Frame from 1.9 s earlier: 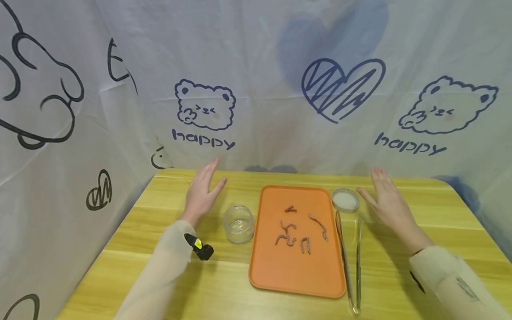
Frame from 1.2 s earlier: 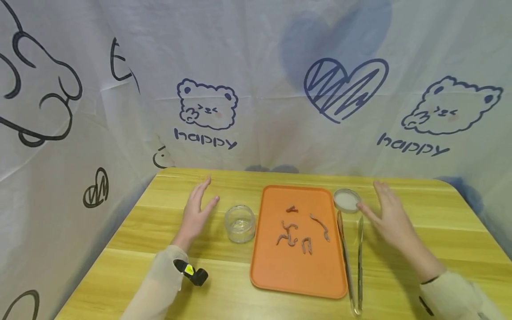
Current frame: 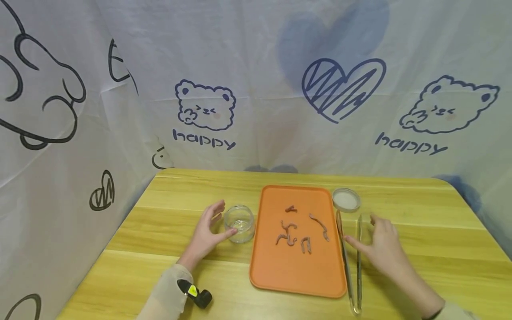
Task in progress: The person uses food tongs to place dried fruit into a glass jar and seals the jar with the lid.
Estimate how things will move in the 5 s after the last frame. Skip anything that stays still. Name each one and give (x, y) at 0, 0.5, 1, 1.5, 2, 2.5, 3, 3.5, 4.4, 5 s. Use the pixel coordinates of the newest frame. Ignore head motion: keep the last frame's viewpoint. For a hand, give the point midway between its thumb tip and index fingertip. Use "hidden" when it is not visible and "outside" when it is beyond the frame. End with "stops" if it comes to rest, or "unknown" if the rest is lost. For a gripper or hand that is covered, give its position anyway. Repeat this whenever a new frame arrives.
metal food tongs: (352, 262) (352, 262) (354, 263) (368, 259) (378, 244) (372, 238) (364, 237) (362, 237) (361, 233) (354, 223)
long thin dried fruit strip: (318, 221) (318, 221) (318, 221) (318, 221) (318, 221) (318, 221) (318, 221) (318, 221) (316, 218) (308, 205)
right hand: (352, 222) (343, 237) (345, 238) (360, 240) (367, 234) (354, 229) (345, 229) (342, 229) (342, 225) (335, 215)

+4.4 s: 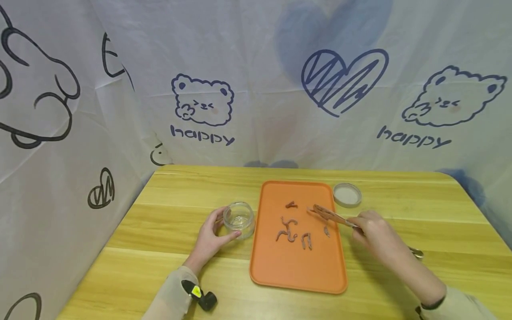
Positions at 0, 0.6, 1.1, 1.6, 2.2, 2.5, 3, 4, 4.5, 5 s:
metal food tongs: (362, 229) (355, 219) (333, 215) (307, 214) (288, 218) (283, 220) (280, 220) (326, 222) (339, 231) (339, 233)
long thin dried fruit strip: (316, 214) (308, 202) (287, 199) (261, 201) (241, 207) (238, 211) hidden hidden hidden hidden
right hand: (343, 222) (336, 212) (315, 210) (291, 210) (274, 213) (269, 216) (266, 217) (310, 216) (321, 224) (321, 226)

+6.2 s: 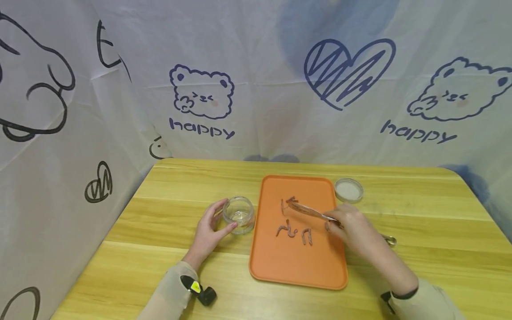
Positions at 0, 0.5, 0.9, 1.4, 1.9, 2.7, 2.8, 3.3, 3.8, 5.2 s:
metal food tongs: (340, 222) (337, 217) (328, 212) (305, 208) (292, 211) (287, 215) (287, 215) (300, 207) (325, 201) (338, 213)
forked dried fruit strip: (285, 207) (280, 201) (270, 196) (245, 197) (235, 203) hidden hidden hidden hidden hidden
right hand: (319, 217) (317, 211) (310, 206) (288, 204) (276, 208) (272, 211) (272, 212) (284, 204) (307, 197) (321, 208)

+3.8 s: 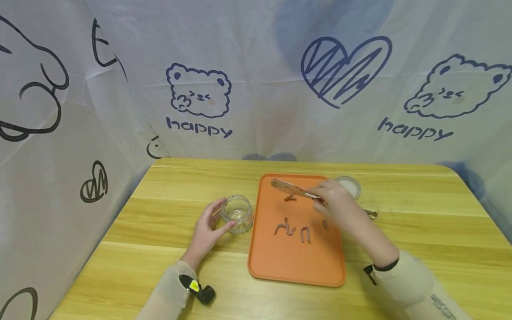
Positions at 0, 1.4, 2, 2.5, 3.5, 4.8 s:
metal food tongs: (323, 199) (336, 211) (336, 207) (325, 203) (287, 209) (324, 213)
small dark dried fruit piece: (290, 198) (289, 198) (288, 192) (272, 187) (236, 202) hidden
right hand: (305, 195) (320, 206) (318, 202) (308, 199) (272, 206) (308, 207)

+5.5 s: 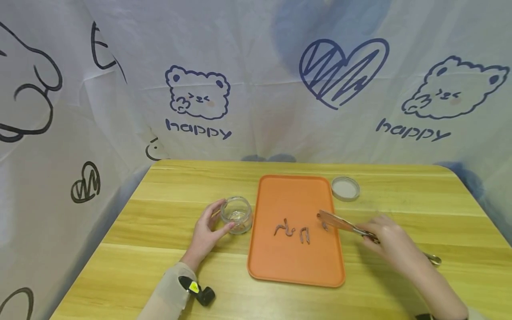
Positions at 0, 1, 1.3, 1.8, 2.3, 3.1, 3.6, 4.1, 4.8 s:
metal food tongs: (375, 237) (374, 241) (373, 238) (357, 224) (317, 210) (284, 212) (281, 213) (289, 211) (336, 218)
short dried fruit piece: (325, 226) (323, 225) (320, 220) (306, 206) (269, 197) (238, 206) hidden hidden hidden
right hand: (351, 229) (351, 235) (349, 231) (335, 217) (302, 205) (269, 210) (266, 211) (274, 209) (317, 212)

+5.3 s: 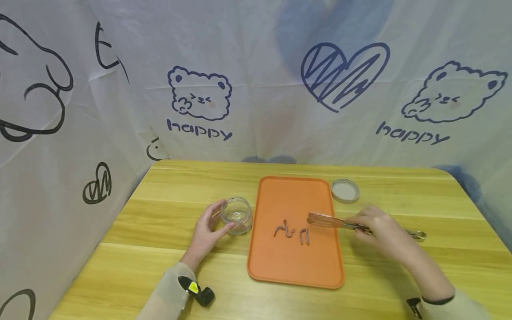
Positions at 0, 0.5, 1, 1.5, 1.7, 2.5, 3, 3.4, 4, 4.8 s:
metal food tongs: (366, 228) (360, 224) (358, 225) (361, 222) (355, 220) (355, 222) (359, 225) (355, 221) (357, 227) (349, 214)
straight dried fruit strip: (308, 238) (308, 238) (308, 241) (307, 241) (307, 241) (310, 252) (310, 254) (310, 255) (309, 251) (293, 225)
right hand: (342, 223) (340, 222) (340, 224) (342, 221) (338, 218) (339, 224) (342, 226) (340, 223) (343, 227) (334, 214)

